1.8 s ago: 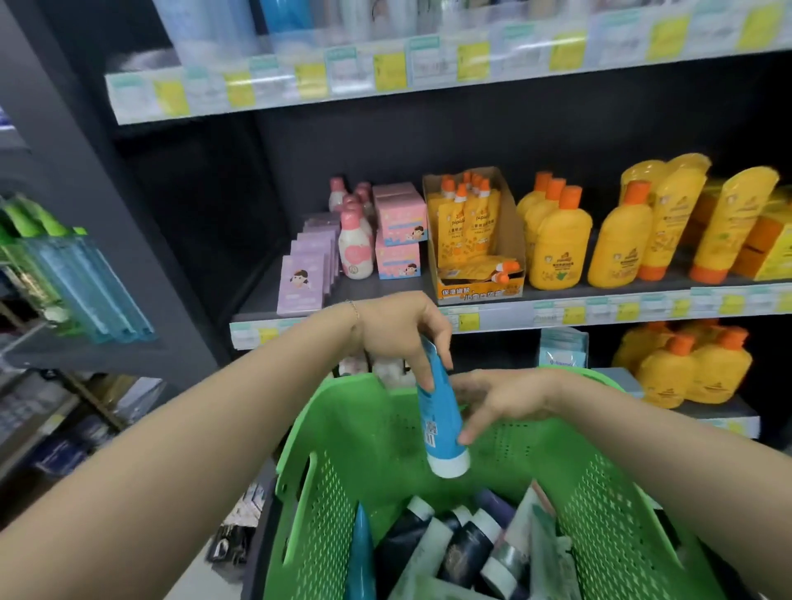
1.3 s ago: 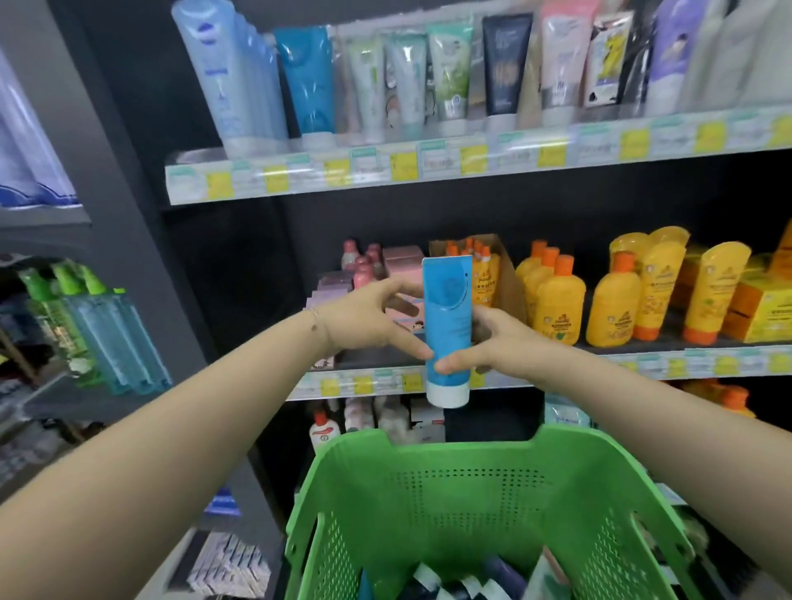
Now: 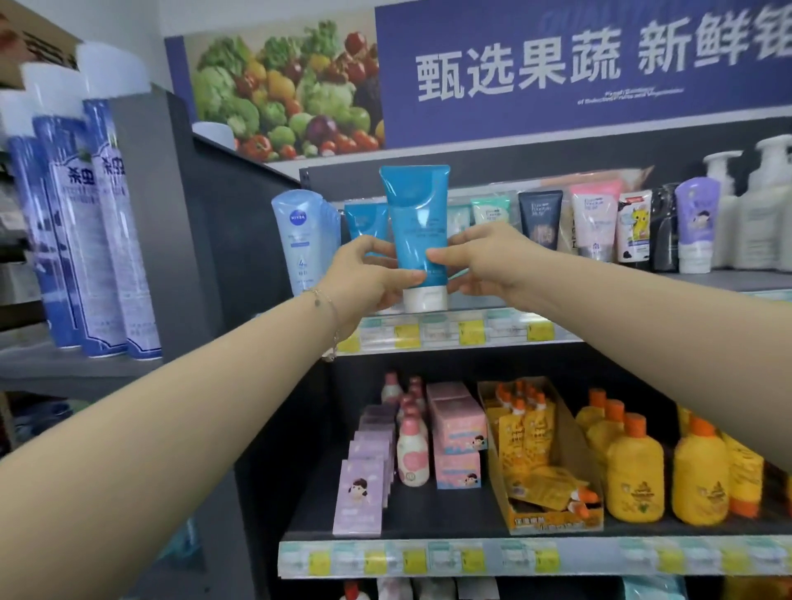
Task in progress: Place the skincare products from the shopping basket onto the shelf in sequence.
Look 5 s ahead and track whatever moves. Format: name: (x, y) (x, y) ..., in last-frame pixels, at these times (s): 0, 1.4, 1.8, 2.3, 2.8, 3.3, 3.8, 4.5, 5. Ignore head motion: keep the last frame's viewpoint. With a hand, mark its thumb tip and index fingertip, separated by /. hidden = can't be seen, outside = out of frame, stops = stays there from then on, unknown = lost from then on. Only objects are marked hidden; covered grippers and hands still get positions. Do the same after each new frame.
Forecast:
teal-blue tube with white cap: (418, 235) (370, 243) (369, 242) stops
left hand: (423, 277)/(404, 258) (377, 275)/(367, 262) (375, 272)/(362, 254) (399, 297)/(399, 279) (500, 474)/(501, 447) outside outside outside outside
right hand: (426, 254)/(434, 249) (374, 274)/(376, 266) (381, 268)/(382, 261) (422, 287)/(430, 281) (519, 466)/(521, 451) outside outside outside outside

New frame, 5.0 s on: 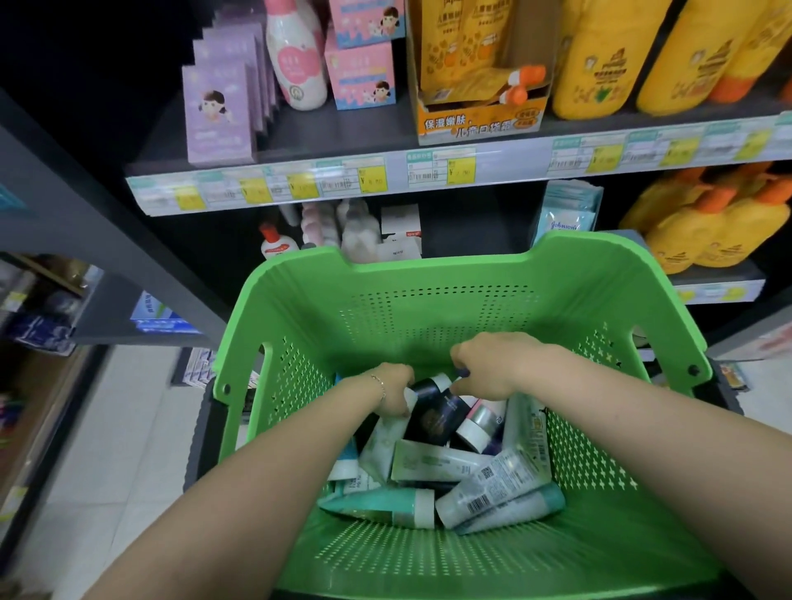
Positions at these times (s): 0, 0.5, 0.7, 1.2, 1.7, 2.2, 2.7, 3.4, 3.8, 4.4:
white and pale green tube: (384, 443) (409, 395) (411, 380) (425, 362) (384, 189) outside hidden hidden hidden outside
left hand: (407, 412)/(410, 379) (405, 358)/(411, 341) (402, 340)/(410, 325) (399, 326)/(404, 311) (418, 257)/(414, 230) (381, 68)/(380, 30) outside unknown
right hand: (449, 385)/(464, 369) (442, 396)/(446, 367) (448, 389)/(452, 347) (470, 357)/(458, 320) (426, 179)/(441, 145) outside outside unknown

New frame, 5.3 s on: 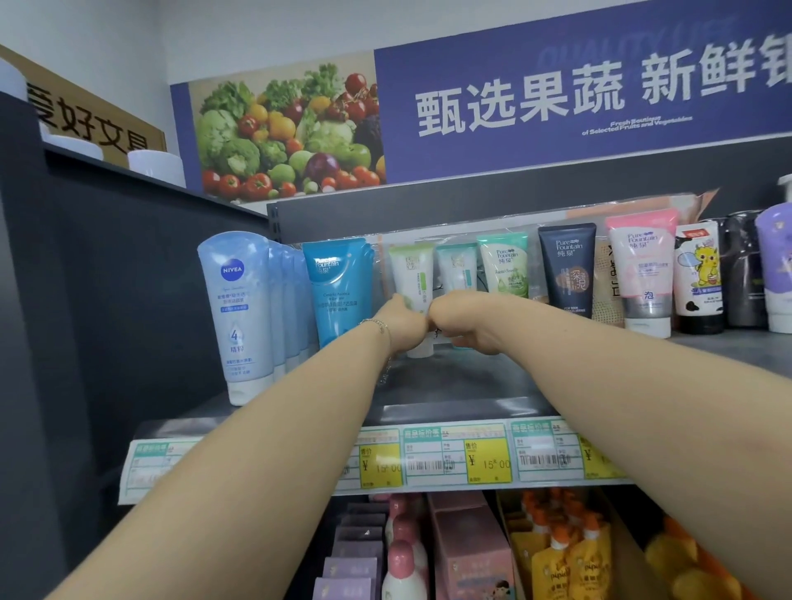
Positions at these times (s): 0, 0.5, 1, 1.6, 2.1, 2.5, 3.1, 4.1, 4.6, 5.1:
white and pale green tube: (415, 294) (415, 295) (419, 315) stops
left hand: (421, 329)/(414, 311) (416, 320)/(414, 313) (436, 323)/(434, 299) (495, 562)/(488, 508) outside outside outside unknown
right hand: (434, 319)/(422, 318) (444, 309)/(439, 310) (448, 314)/(456, 310) (499, 569)/(526, 560) outside outside outside outside unknown

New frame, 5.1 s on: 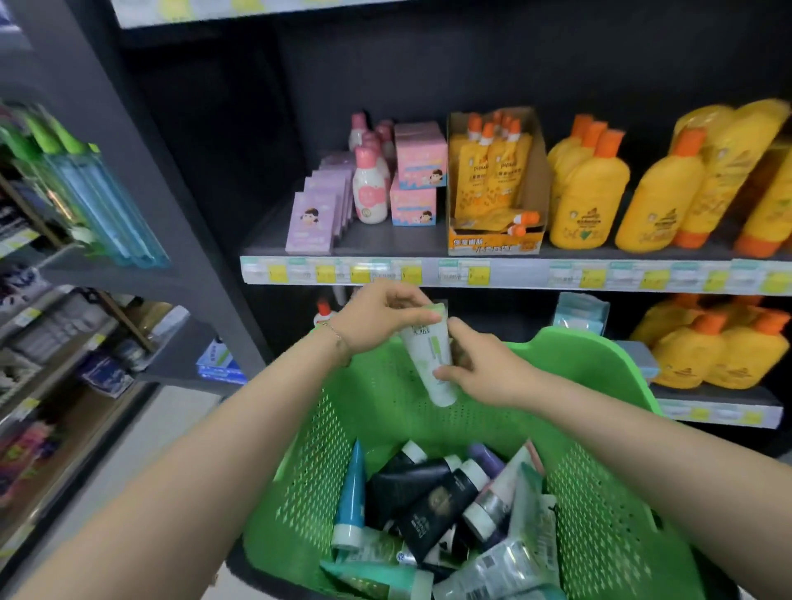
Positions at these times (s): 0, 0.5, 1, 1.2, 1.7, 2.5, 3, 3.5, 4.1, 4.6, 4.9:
white and pale green tube: (431, 354) (446, 167) outside outside outside outside outside outside stops
left hand: (441, 316)/(434, 321) (439, 207)/(420, 169) outside outside outside outside outside outside outside (435, 234)/(429, 211) (437, 325)/(433, 309)
right hand: (431, 371)/(433, 344) (442, 189)/(445, 152) outside outside outside outside outside outside outside (434, 242)/(440, 227) (442, 328)/(448, 317)

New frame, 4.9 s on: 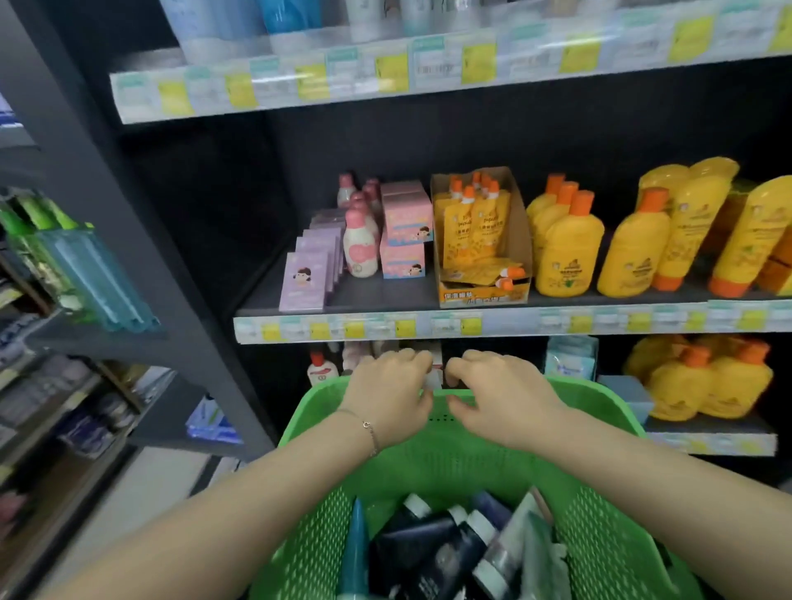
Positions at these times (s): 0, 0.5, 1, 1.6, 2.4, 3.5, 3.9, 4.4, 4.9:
navy Pure Fountain tube with white cap: (454, 558) (454, 558) (454, 558) (456, 561) (454, 564) (422, 464) (423, 404) (421, 220) (418, 25)
left hand: (434, 380)/(428, 364) (434, 464)/(434, 448) (451, 558)/(441, 531) outside/(426, 566) (430, 599)/(424, 557) (429, 435)/(420, 432) (425, 350)/(414, 344) (416, 254)/(397, 229) (420, 115)/(407, 64)
right hand: (439, 385)/(445, 372) (471, 452)/(476, 444) (467, 496)/(475, 472) (467, 499)/(470, 466) (459, 505)/(459, 470) (439, 495)/(436, 457) (426, 426)/(418, 391) (422, 259)/(413, 225) (419, 74)/(415, 60)

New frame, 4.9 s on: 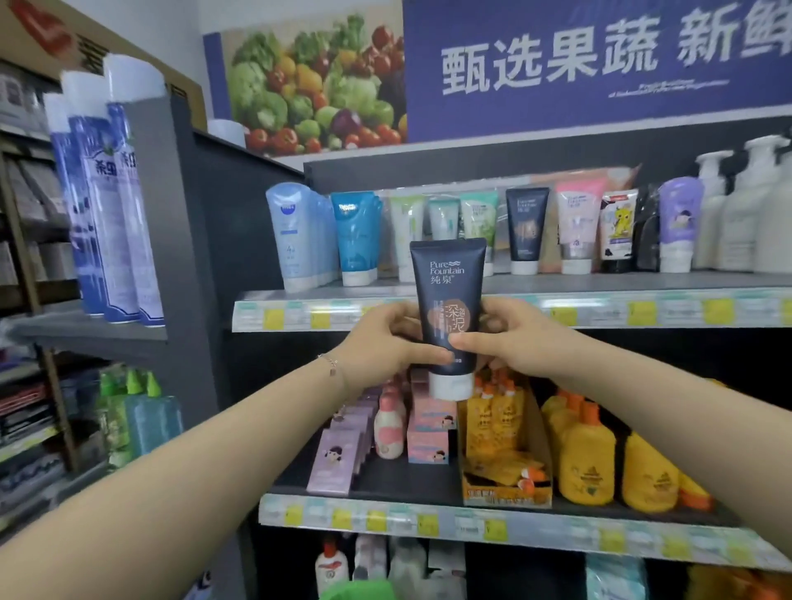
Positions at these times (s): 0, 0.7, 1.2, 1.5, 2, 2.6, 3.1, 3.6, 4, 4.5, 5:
navy Pure Fountain tube with white cap: (450, 315) (500, 199) (538, 211) (536, 220) (532, 232) (528, 236) (528, 235) (528, 235) (528, 235) (528, 235) hidden
left hand: (450, 361)/(442, 323) (503, 231)/(479, 204) (516, 235)/(534, 206) (521, 238)/(535, 213) (522, 247)/(534, 236) (524, 252)/(522, 244) (510, 234)/(518, 225) (518, 277)/(524, 268) (472, 395)/(474, 382) (453, 557)/(457, 533) outside
right hand: (450, 337)/(447, 324) (497, 213)/(516, 203) (547, 221)/(550, 218) (560, 228)/(553, 215) (549, 244)/(546, 231) (541, 245)/(534, 239) (550, 233)/(556, 234) (531, 271)/(536, 265) (478, 396)/(489, 390) (465, 567)/(475, 552) outside

